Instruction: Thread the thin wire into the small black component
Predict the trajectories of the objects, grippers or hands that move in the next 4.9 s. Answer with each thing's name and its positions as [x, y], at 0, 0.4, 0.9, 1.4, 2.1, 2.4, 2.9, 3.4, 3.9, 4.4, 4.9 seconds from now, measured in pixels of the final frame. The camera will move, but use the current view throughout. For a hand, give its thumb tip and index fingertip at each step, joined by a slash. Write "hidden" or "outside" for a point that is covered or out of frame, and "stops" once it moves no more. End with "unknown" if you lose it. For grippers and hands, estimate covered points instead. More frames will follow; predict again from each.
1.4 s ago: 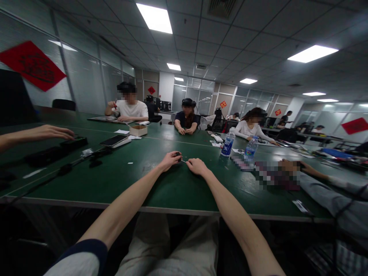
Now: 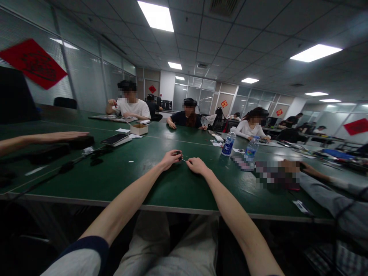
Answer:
small black component: [179, 156] [180, 156] [181, 156] [180, 156] [180, 157] [181, 157] [181, 155] [178, 146] [179, 144] stops
thin metal tool with green handle: [186, 161] [186, 161] [187, 161] [187, 161] [189, 155] [190, 156] [189, 154] [182, 143] stops
left hand: [182, 155]/[181, 152] [182, 156]/[182, 152] [183, 157]/[182, 153] [183, 157]/[182, 153] [183, 157]/[183, 154] [184, 157]/[183, 155] [184, 151]/[183, 153] [180, 149]/[180, 145] [180, 145]/[181, 144] stops
right hand: [186, 161]/[188, 165] [187, 161]/[188, 165] [187, 161]/[188, 165] [187, 161]/[188, 165] [189, 156]/[190, 161] [191, 156]/[191, 161] [189, 155]/[189, 157] [181, 144]/[181, 146] stops

